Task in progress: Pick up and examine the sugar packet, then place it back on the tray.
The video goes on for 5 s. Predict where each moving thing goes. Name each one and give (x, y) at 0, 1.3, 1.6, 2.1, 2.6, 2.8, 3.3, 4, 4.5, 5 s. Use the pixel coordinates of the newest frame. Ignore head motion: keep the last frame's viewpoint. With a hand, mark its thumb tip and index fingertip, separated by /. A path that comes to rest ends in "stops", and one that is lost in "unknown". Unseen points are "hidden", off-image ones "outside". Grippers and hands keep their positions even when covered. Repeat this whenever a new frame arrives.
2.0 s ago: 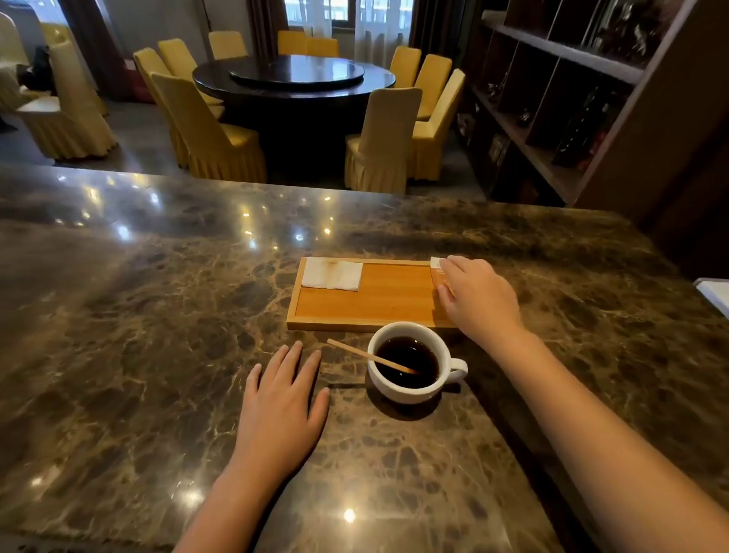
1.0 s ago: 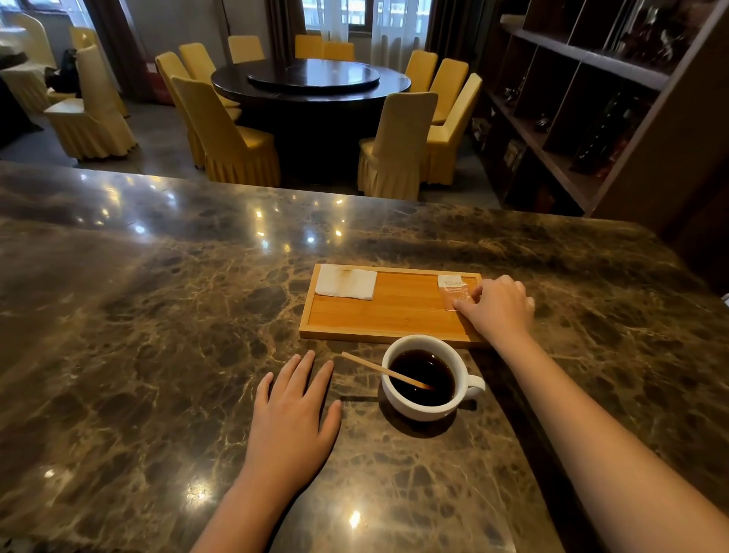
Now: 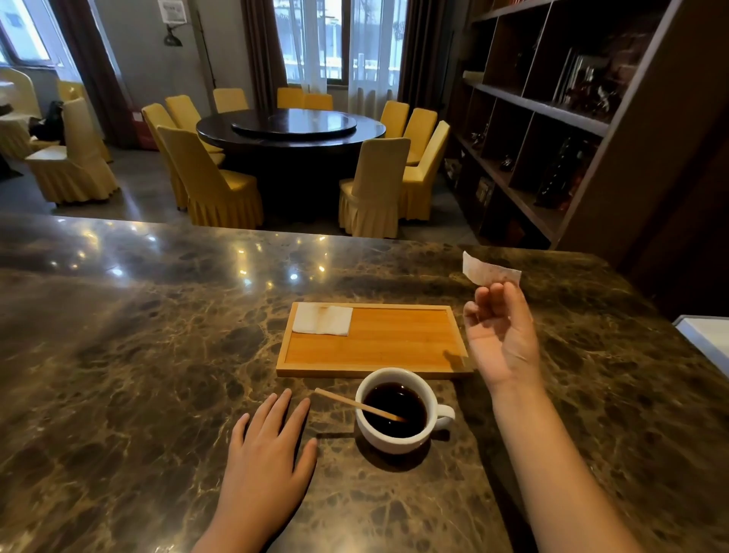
orange and white sugar packet: (491, 273) (473, 309) (433, 349) (419, 371) (425, 376) (427, 377) (494, 328) (445, 307) (429, 317) (430, 314)
right hand: (498, 282)/(500, 280) (474, 331)/(470, 323) (451, 360)/(453, 352) (440, 373)/(442, 368) (444, 377)/(447, 375) (449, 379)/(449, 376) (486, 352)/(475, 338) (457, 325)/(459, 328) (437, 327)/(433, 323) (429, 331)/(423, 318)

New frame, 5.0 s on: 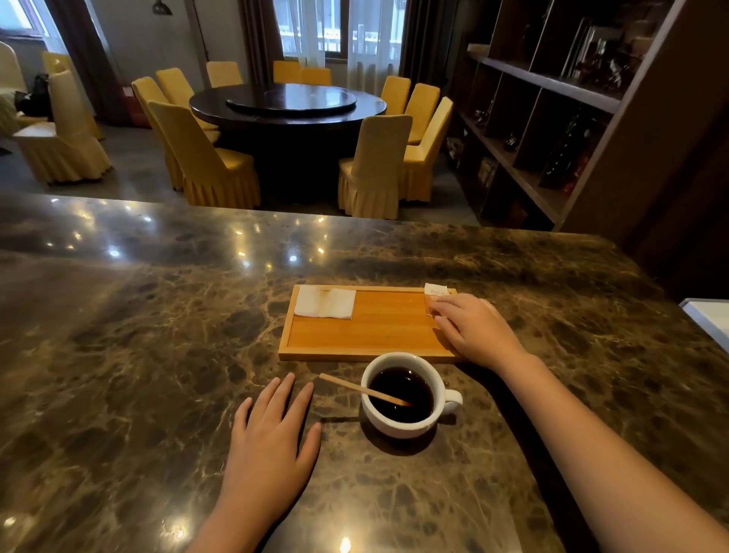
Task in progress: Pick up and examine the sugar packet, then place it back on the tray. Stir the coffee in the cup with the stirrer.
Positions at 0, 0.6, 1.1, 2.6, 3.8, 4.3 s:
wooden stirrer: (364, 390) (364, 390) (413, 363) (423, 387) (454, 384) (422, 383)
right hand: (435, 314)/(429, 300) (325, 389)/(329, 358) (403, 343)/(394, 339) (453, 377)/(442, 373) (479, 378)/(461, 377) (453, 371)/(436, 374)

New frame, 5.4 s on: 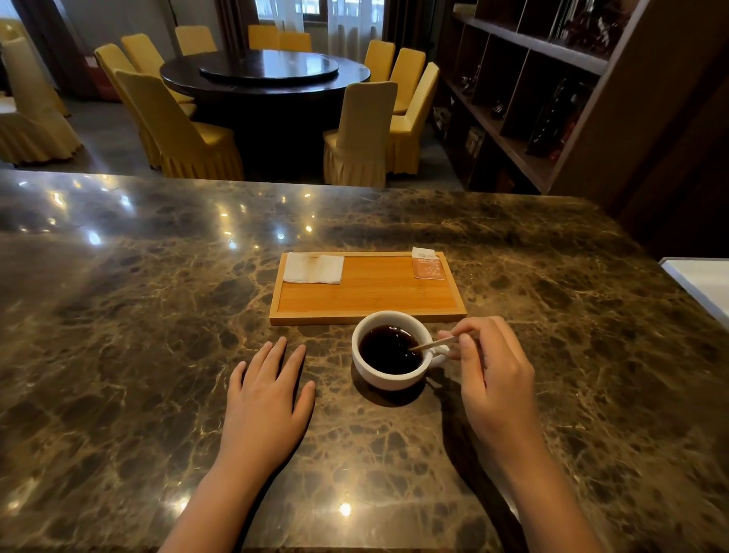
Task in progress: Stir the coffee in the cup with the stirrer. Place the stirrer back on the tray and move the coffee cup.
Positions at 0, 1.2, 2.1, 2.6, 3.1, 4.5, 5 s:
wooden stirrer: (444, 341) (391, 254) (305, 273) (304, 291) stops
white coffee cup: (391, 350) (391, 350) (391, 350) (391, 350) (391, 350) (391, 262) (380, 260)
right hand: (465, 333)/(449, 335) (412, 238)/(407, 226) (322, 307)/(306, 299) (307, 311)/(304, 304) (402, 333)/(394, 296) (430, 255)/(420, 270) (416, 251)/(400, 262)

